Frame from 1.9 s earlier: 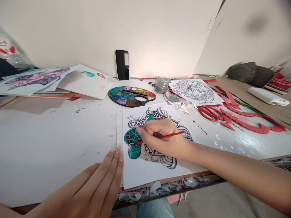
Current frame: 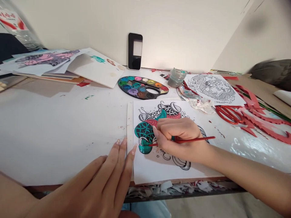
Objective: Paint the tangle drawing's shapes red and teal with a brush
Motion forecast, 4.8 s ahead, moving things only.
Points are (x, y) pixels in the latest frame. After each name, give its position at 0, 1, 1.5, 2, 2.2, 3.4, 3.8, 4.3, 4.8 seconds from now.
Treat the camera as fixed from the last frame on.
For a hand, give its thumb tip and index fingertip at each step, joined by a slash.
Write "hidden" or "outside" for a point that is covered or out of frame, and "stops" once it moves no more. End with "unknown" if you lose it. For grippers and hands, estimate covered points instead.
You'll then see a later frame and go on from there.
thin red paintbrush: (179, 142) (179, 139) (177, 138) (175, 137) (175, 138) stops
left hand: outside/(133, 155) outside/(133, 157) outside/(131, 159) (137, 208)/(141, 160) (138, 206)/(144, 159) outside/(132, 157) outside/(131, 160) outside/(134, 157) outside/(133, 156)
right hand: (153, 133)/(183, 142) (149, 130)/(180, 141) (142, 137)/(177, 147) (145, 132)/(178, 143) (146, 133)/(178, 143) (148, 130)/(178, 144) (148, 128)/(176, 143) (148, 129)/(176, 144) (148, 132)/(178, 143)

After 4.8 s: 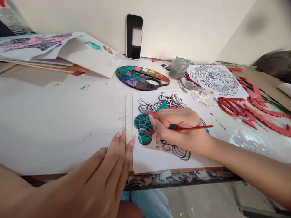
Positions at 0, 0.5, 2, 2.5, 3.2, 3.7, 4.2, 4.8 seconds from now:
left hand: (136, 217)/(133, 147) (136, 217)/(132, 146) (132, 212)/(132, 148) (134, 217)/(131, 147) outside/(132, 149) (134, 214)/(132, 148) (135, 217)/(134, 148) (135, 217)/(134, 148)
right hand: (148, 122)/(179, 134) (148, 122)/(179, 136) (147, 125)/(179, 135) (147, 126)/(180, 136) (147, 123)/(175, 138) (145, 122)/(176, 137) (145, 122)/(171, 140) (144, 124)/(174, 139)

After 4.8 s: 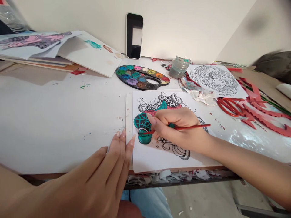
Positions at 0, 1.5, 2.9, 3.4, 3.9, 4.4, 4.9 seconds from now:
thin red paintbrush: (176, 129) (178, 126) (183, 125) (184, 125) (184, 128) (186, 127) (185, 125)
left hand: (135, 216)/(133, 147) (132, 212)/(132, 150) (134, 208)/(133, 148) (132, 204)/(132, 148) (119, 111)/(128, 99) (118, 112)/(133, 103) (118, 112)/(132, 104)
right hand: (144, 124)/(174, 138) (149, 117)/(176, 132) (151, 118)/(178, 133) (153, 117)/(181, 132) (152, 119)/(182, 131) (152, 117)/(185, 131) (147, 117)/(182, 132)

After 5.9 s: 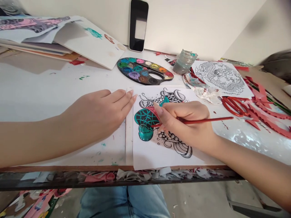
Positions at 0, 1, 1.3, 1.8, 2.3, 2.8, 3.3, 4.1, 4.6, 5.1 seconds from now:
thin red paintbrush: (190, 122) (190, 123) (191, 122) (192, 121) (182, 123) (183, 123) (193, 120) (195, 122) (198, 127) (201, 132)
right hand: (148, 111)/(179, 134) (143, 121)/(178, 136) (147, 113)/(177, 136) (148, 109)/(176, 135) (142, 120)/(172, 134) (142, 117)/(174, 134) (151, 106)/(177, 133) (153, 113)/(183, 132) (153, 116)/(184, 138) (153, 119)/(182, 141)

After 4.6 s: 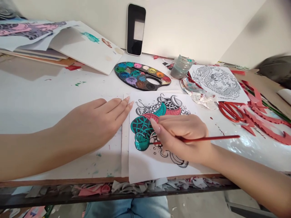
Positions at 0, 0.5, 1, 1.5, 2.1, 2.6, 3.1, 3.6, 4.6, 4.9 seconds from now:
thin red paintbrush: (193, 140) (195, 146) (188, 140) (202, 102) (203, 93) (197, 67) (202, 48) (191, 52) stops
right hand: (148, 128)/(179, 150) (148, 130)/(178, 152) (148, 126)/(177, 147) (173, 78)/(181, 115) (192, 64)/(184, 105) (192, 29)/(188, 77) (196, 33)/(210, 38) (190, 51)/(194, 51) (184, 48)/(193, 54) (188, 47)/(193, 54)

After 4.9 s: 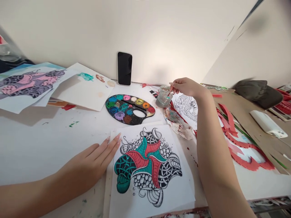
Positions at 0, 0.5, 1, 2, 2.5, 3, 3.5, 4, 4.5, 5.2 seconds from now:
thin red paintbrush: (170, 91) (170, 90) (187, 92) (177, 101) (128, 86) (129, 94) (131, 96) (135, 95) (132, 99) (132, 101)
right hand: (167, 85)/(170, 92) (166, 84)/(170, 92) (191, 77)/(193, 89) (172, 96)/(176, 104) (129, 77)/(125, 88) (127, 90)/(124, 98) (129, 89)/(126, 97) (133, 85)/(137, 96) (127, 94)/(131, 101) (129, 96)/(131, 104)

